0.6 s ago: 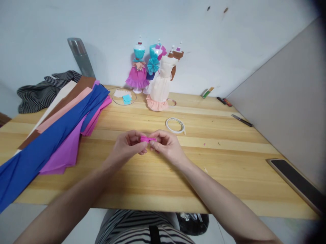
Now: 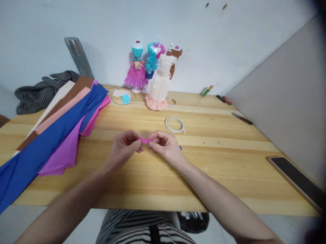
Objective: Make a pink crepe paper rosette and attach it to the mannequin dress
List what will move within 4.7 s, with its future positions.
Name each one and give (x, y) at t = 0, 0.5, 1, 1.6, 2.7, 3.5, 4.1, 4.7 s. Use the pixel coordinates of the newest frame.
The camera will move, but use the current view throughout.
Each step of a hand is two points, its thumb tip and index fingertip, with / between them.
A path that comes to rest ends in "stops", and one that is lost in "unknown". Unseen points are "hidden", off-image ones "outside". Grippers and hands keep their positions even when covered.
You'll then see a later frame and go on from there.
pleated pink crepe paper rosette: (146, 141) (145, 144) (147, 142) (145, 142) (143, 140) (152, 149) (152, 148) (149, 144)
left hand: (143, 141)/(141, 142) (145, 146)/(145, 148) (147, 146)/(145, 147) (142, 142)/(144, 146) (140, 138)/(142, 139) (147, 145)/(150, 149) (147, 146)/(150, 149) (144, 142)/(146, 144)
right hand: (145, 143)/(148, 142) (149, 144)/(148, 147) (150, 143)/(150, 148) (149, 143)/(148, 143) (151, 144)/(146, 145) (152, 140)/(152, 143) (153, 141)/(154, 142) (153, 140)/(156, 147)

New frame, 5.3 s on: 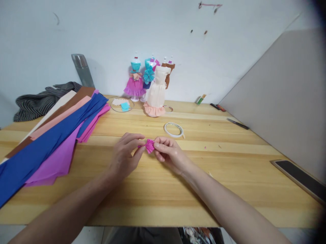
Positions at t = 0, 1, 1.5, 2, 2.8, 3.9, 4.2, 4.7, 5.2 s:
pleated pink crepe paper rosette: (149, 146) (143, 139) (144, 140) (146, 142) (155, 155) (151, 148) (151, 150) stops
left hand: (144, 145)/(146, 146) (142, 142)/(141, 143) (143, 143)/(141, 144) (143, 143)/(143, 144) (148, 150)/(151, 153) (146, 147)/(150, 149) (145, 148)/(149, 150) (147, 150)/(150, 153) (148, 152)/(152, 151)
right hand: (153, 143)/(155, 149) (172, 150)/(171, 151) (161, 147)/(162, 153) (158, 153)/(159, 154) (151, 145)/(155, 151) (153, 153)/(148, 144) (150, 155)/(147, 145) (152, 154)/(152, 153) (156, 154)/(155, 156)

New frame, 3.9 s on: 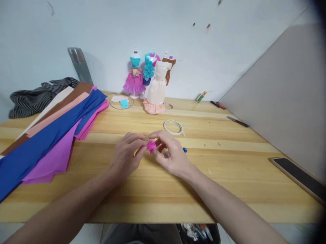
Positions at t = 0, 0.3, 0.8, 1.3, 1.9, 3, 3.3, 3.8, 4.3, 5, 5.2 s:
pleated pink crepe paper rosette: (151, 146) (151, 147) (152, 149) (150, 150) (150, 146) (148, 146) (148, 145) (146, 143) (147, 140) stops
left hand: (145, 145)/(149, 146) (145, 145)/(148, 147) (146, 147)/(149, 150) (148, 150)/(151, 149) (154, 150)/(152, 151) (148, 144)/(151, 144) (150, 147)/(152, 147) (149, 144)/(147, 148) (152, 146)/(147, 153) (149, 146)/(144, 156) (150, 146)/(144, 155)
right hand: (152, 150)/(147, 141) (150, 152)/(146, 143) (152, 151)/(152, 151) (155, 152)/(155, 153) (155, 149)/(154, 151) (151, 143)/(153, 147) (152, 141)/(154, 146) (147, 148)/(149, 147) (149, 145)/(151, 145) (147, 153)/(147, 156) (155, 146)/(154, 148)

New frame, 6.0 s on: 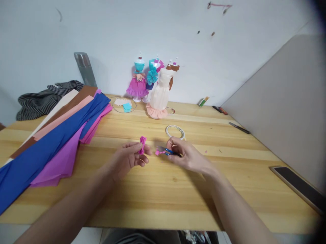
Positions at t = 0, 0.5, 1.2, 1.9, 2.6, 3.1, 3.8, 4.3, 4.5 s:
pleated pink crepe paper rosette: (143, 145) (147, 150) (146, 149) (150, 152) (154, 157) stops
blue thread snips: (168, 152) (170, 149) (187, 145) (172, 155) (171, 158) (172, 159) (175, 152) (172, 158) (170, 158)
small pink paper scrap: (157, 153) (154, 159) (173, 145) hidden hidden hidden hidden hidden hidden
left hand: (146, 144)/(149, 149) (151, 151)/(152, 156) (149, 148)/(151, 154) (152, 155)/(155, 160) (156, 160)/(158, 165) (157, 162)/(160, 166) (155, 161)/(159, 164) (157, 163)/(159, 167) (157, 163)/(160, 168)
right hand: (168, 156)/(172, 153) (170, 152)/(172, 150) (172, 141)/(177, 153) (168, 155)/(169, 161) (164, 160)/(167, 165) (165, 160)/(168, 166) (169, 154)/(171, 162) (164, 160)/(167, 166) (163, 158)/(169, 167)

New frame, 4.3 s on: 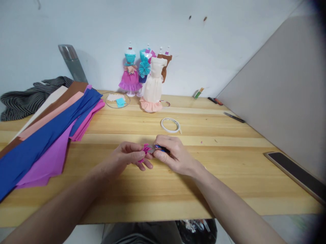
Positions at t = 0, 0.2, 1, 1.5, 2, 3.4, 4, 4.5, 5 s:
pleated pink crepe paper rosette: (146, 150) (145, 150) (148, 159) (149, 164) (150, 165) (144, 147) (143, 147) (143, 148) (141, 149)
blue thread snips: (159, 147) (158, 147) (160, 151) (160, 156) (161, 157) (160, 145) (154, 147) (153, 149) (159, 144)
left hand: (147, 155)/(151, 159) (147, 155)/(151, 160) (150, 165)/(154, 167) (151, 171)/(153, 174) (150, 173)/(149, 178) (148, 152)/(145, 158) (140, 150)/(139, 151) (141, 151)/(138, 153) (143, 150)/(134, 161)
right hand: (154, 151)/(159, 157) (153, 149)/(160, 158) (157, 156)/(162, 162) (157, 162)/(158, 167) (157, 165)/(161, 169) (157, 146)/(162, 149) (151, 148)/(154, 155) (149, 149)/(154, 157) (156, 146)/(159, 152)

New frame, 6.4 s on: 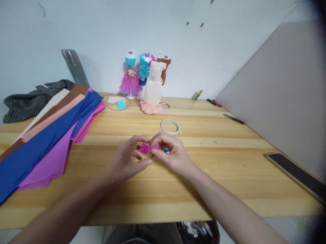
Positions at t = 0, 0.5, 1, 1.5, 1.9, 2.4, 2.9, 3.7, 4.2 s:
pleated pink crepe paper rosette: (149, 148) (145, 152) (145, 152) (144, 151) (144, 151) (150, 154) (153, 161) (154, 164) (149, 149)
left hand: (149, 159)/(149, 143) (142, 154)/(144, 153) (141, 154)/(142, 155) (140, 152)/(141, 156) (139, 150)/(141, 153) (142, 151)/(146, 156) (146, 155)/(149, 162) (147, 158)/(148, 166) (143, 149)/(144, 154)
right hand: (149, 149)/(152, 151) (147, 152)/(149, 155) (146, 152)/(148, 155) (152, 149)/(150, 148) (148, 150)/(151, 148) (150, 149)/(155, 153) (156, 145)/(158, 150) (152, 155)/(156, 160) (146, 154)/(159, 158)

